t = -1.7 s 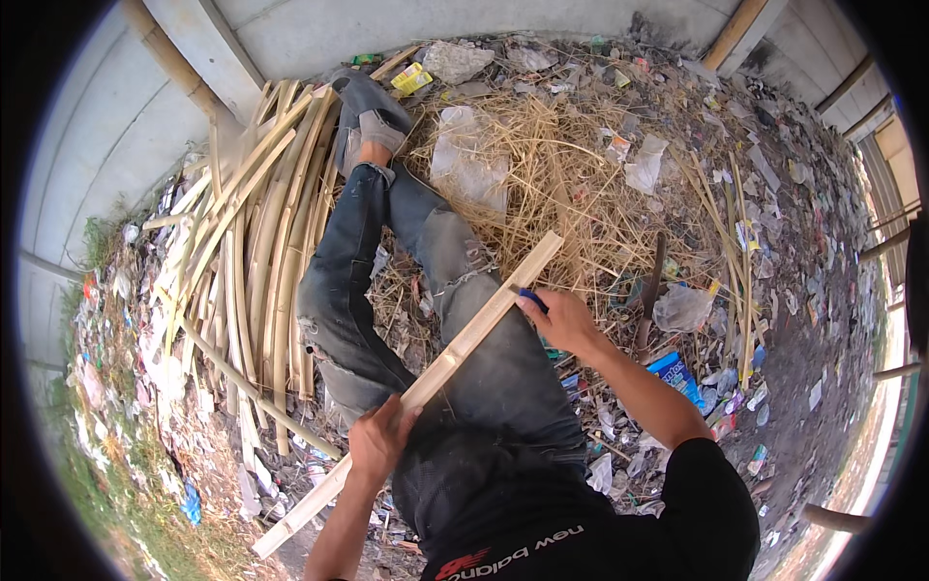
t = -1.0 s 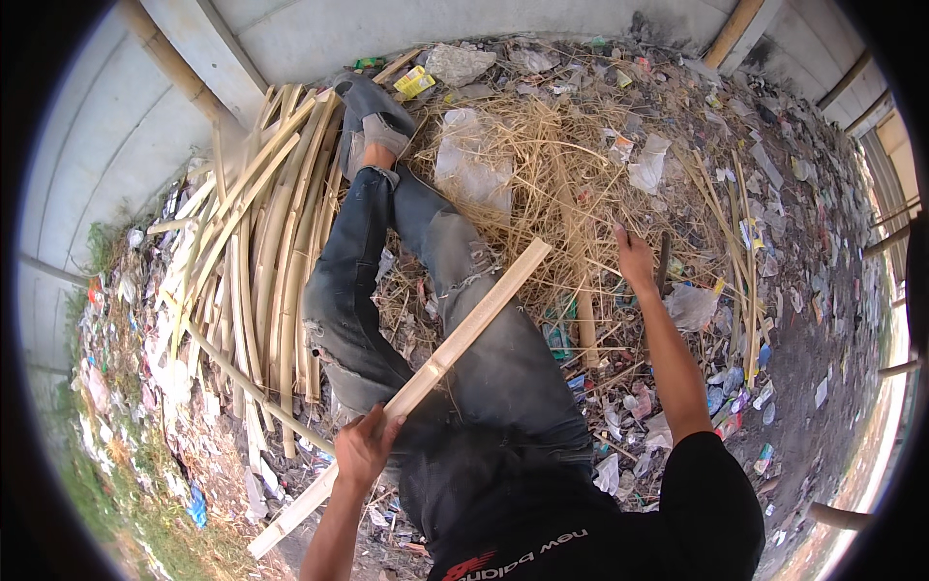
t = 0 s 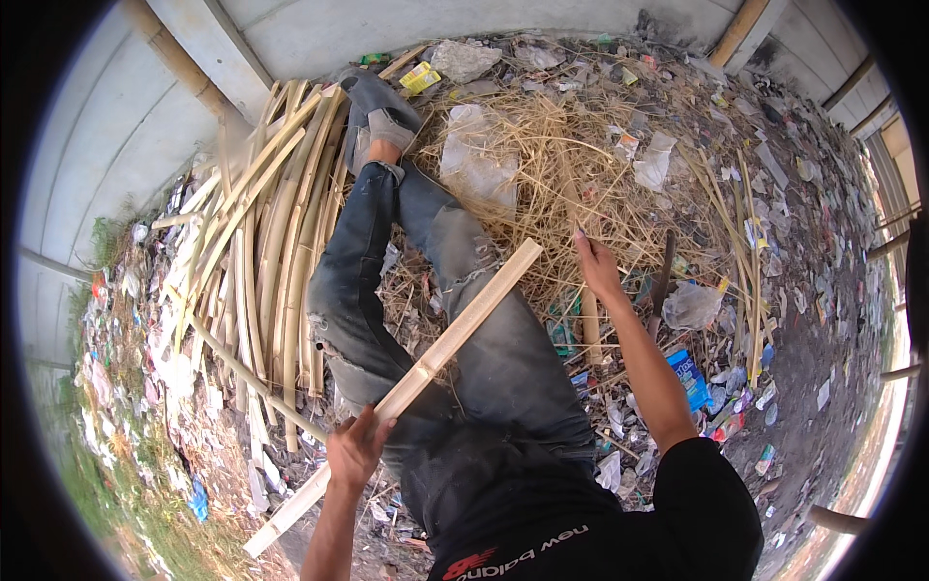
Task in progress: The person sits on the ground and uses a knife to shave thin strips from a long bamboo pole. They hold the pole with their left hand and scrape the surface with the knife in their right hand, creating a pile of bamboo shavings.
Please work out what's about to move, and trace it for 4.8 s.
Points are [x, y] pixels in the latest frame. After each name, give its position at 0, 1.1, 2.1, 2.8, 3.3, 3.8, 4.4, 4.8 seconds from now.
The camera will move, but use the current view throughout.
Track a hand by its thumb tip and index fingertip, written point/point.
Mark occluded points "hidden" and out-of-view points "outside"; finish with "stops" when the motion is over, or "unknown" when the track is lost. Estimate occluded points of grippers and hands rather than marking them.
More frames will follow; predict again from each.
long flat bamboo strip: [412, 383] [429, 374] [449, 350] [454, 344] [449, 339] [451, 341] [457, 333] [459, 332]
blue-handled knife: [584, 238] [525, 280] [510, 290] [517, 298] [518, 289] [545, 261] [527, 334] [595, 279]
left hand: [390, 423]/[367, 405] [423, 398]/[399, 387] [450, 355]/[439, 366] [451, 348]/[443, 377] [445, 337]/[422, 372] [459, 349]/[436, 340] [470, 335]/[447, 323] [469, 334]/[446, 327]
right hand: [575, 236]/[578, 258] [520, 278]/[523, 293] [507, 291]/[510, 306] [491, 318]/[522, 320] [499, 318]/[532, 308] [515, 270]/[527, 288] [508, 323]/[525, 336] [587, 277]/[586, 285]

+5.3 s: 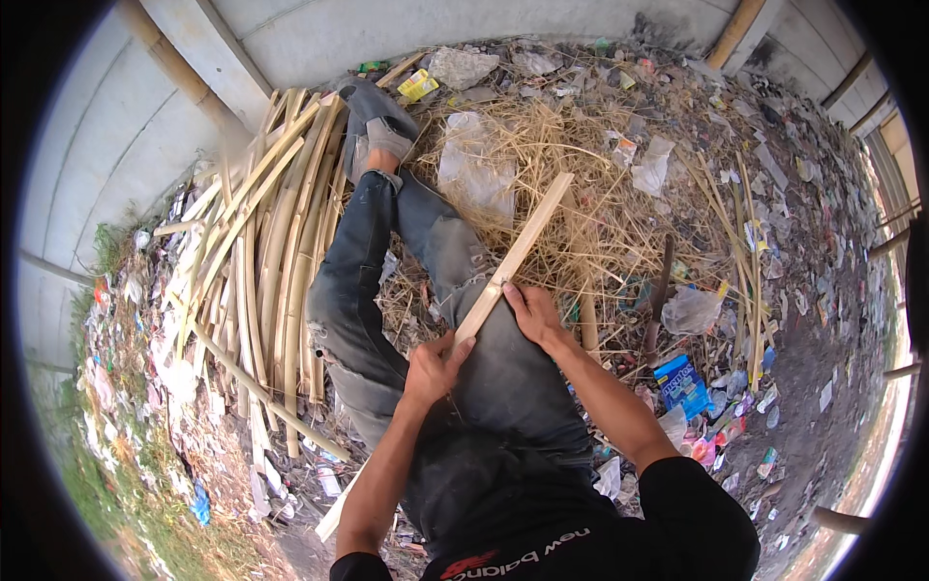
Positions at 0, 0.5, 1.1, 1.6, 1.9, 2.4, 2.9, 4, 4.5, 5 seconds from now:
long flat bamboo strip: [462, 338] [461, 326] [455, 330] [455, 331] [458, 329] [460, 330] [286, 236] [487, 321] [492, 311] [509, 309]
blue-handled knife: [512, 288] [519, 280] [504, 271] [499, 277] [510, 261] [525, 257] [542, 287] [540, 303] [544, 296] [566, 294]
left hand: [470, 343]/[453, 335] [460, 318]/[452, 354] [451, 319]/[447, 352] [453, 317]/[446, 351] [461, 323]/[450, 357] [471, 322]/[456, 346] [284, 286]/[246, 274] [450, 447]/[496, 424] unknown
right hand: [507, 284]/[506, 294] [513, 279]/[521, 302] [500, 268]/[514, 286] [491, 279]/[510, 295] [503, 258]/[513, 277] [513, 261]/[524, 283] [522, 281]/[536, 307] [530, 260]/[529, 272] [540, 254]/[539, 263] [559, 254]/[556, 261]

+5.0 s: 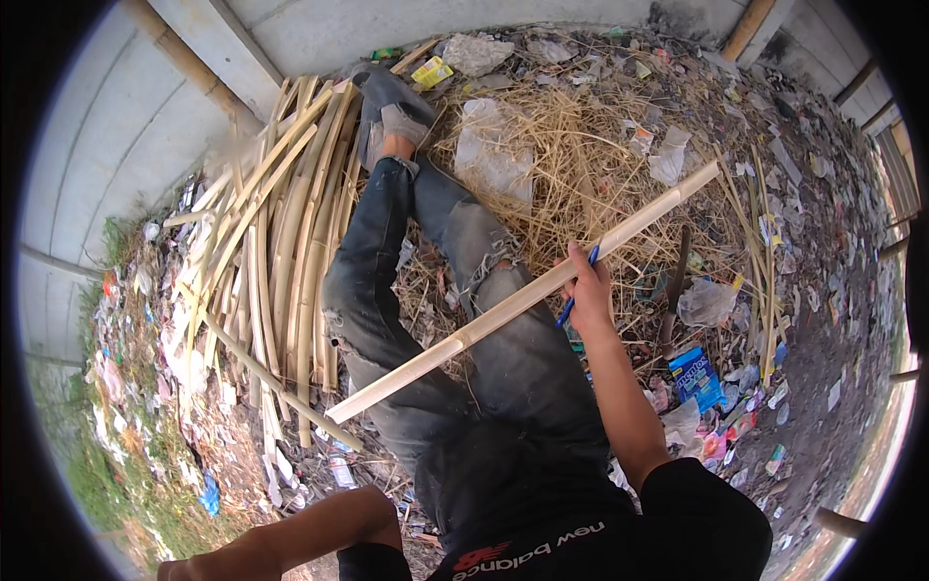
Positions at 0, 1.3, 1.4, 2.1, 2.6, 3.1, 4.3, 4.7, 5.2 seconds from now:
long flat bamboo strip: [523, 299] [520, 290] [520, 291] [500, 325] [523, 309] [511, 305] [495, 323] [480, 348] [452, 337]
blue-handled knife: [579, 283] [513, 314] [513, 314] [498, 349] [542, 305] [528, 330] [528, 303] [610, 223] [729, 234]
right hand: [572, 243]/[568, 250] [507, 322]/[529, 327] [506, 323]/[527, 327] [491, 360]/[507, 345] [533, 312]/[540, 320] [525, 335]/[538, 339] [545, 293]/[561, 298] [610, 221]/[624, 232] [727, 218]/[720, 238]

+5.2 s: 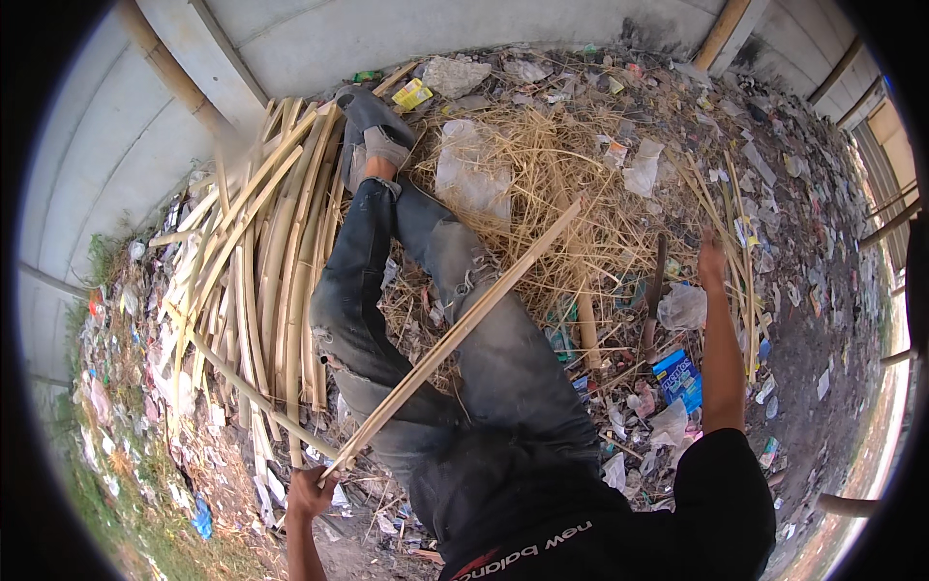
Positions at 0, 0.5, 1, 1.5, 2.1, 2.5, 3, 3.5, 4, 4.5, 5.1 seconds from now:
long flat bamboo strip: [441, 350] [428, 351] [447, 338] [474, 318] [501, 293] [496, 305] [438, 365] [467, 327] [467, 331] [465, 330] [457, 340]
blue-handled knife: [710, 241] [579, 219] [614, 188] [623, 210] [502, 312] [514, 297] [692, 251] [518, 293] [620, 220] [554, 264] [536, 273]
left hand: [337, 473]/[328, 481] [326, 444]/[314, 451] [318, 443]/[308, 447] [387, 420]/[379, 433] [472, 340]/[458, 361] [453, 369]/[439, 378] [348, 486]/[345, 498] [403, 418]/[388, 433] [363, 455]/[353, 463] [359, 456]/[352, 461] [340, 461]/[330, 464]
right hand: [707, 226]/[702, 246] [574, 232]/[573, 212] [598, 176]/[595, 183] [612, 208]/[614, 228] [497, 319]/[516, 323] [501, 305]/[516, 311] [685, 240]/[684, 253] [515, 298]/[525, 296] [607, 215]/[614, 236] [550, 262]/[561, 275] [536, 267]/[550, 283]

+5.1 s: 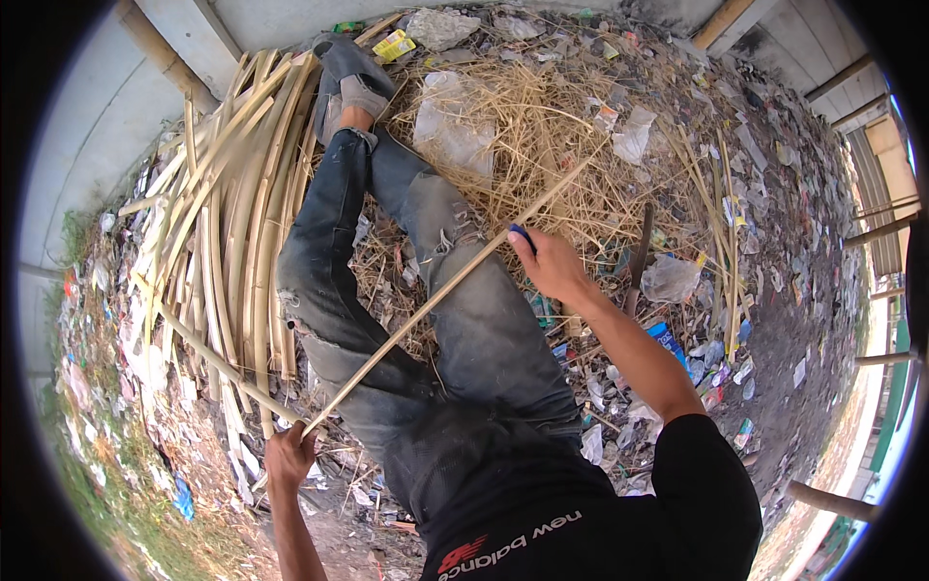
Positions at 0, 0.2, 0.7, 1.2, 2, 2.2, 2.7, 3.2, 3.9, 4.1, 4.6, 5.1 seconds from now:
long flat bamboo strip: [433, 302] [429, 311] [429, 309] [428, 302] [430, 308] [427, 308] [422, 306] [411, 310] [412, 304] [404, 314] [407, 309] [435, 278]
blue-handled knife: [520, 234] [561, 198] [559, 209] [563, 206] [567, 218] [499, 278] [528, 240] [678, 198] [564, 194] [548, 211] [532, 217] [469, 257]
left hand: [312, 433]/[301, 436] [298, 436]/[289, 441] [298, 437]/[290, 443] [301, 429]/[291, 435] [295, 426]/[286, 432] [294, 428]/[285, 432] [296, 426]/[285, 430] [275, 438]/[267, 446] [278, 431]/[270, 434] [276, 437]/[268, 442] [278, 435]/[271, 443] [329, 398]/[318, 407]
right hand: [521, 227]/[534, 245] [546, 203]/[559, 229] [543, 215]/[554, 237] [546, 210]/[555, 231] [562, 216]/[570, 239] [501, 268]/[519, 279] [518, 245]/[533, 253] [670, 189]/[669, 206] [560, 195]/[559, 216] [553, 202]/[554, 227] [531, 219]/[537, 247] [476, 254]/[484, 269]

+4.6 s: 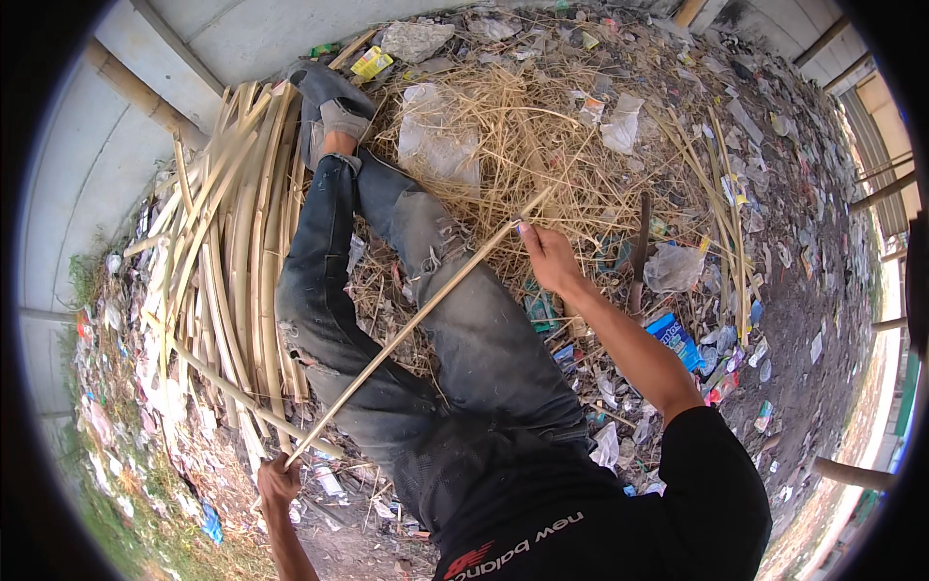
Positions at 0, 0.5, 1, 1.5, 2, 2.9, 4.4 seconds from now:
long flat bamboo strip: [411, 324] [433, 292] [432, 299] [435, 287] [436, 287] [442, 275] [440, 280]
blue-handled knife: [521, 224] [461, 271] [540, 183] [482, 234] [530, 183] [512, 211] [522, 186]
left hand: [296, 456]/[290, 464] [339, 418]/[330, 428] [342, 418]/[330, 430] [360, 400]/[344, 417] [359, 404]/[341, 422] [378, 404]/[359, 372] [375, 402]/[358, 368]
right hand: [520, 226]/[530, 253] [467, 268]/[478, 280] [542, 183]/[542, 206] [485, 230]/[489, 246] [529, 179]/[533, 210] [507, 217]/[514, 204] [519, 192]/[524, 186]

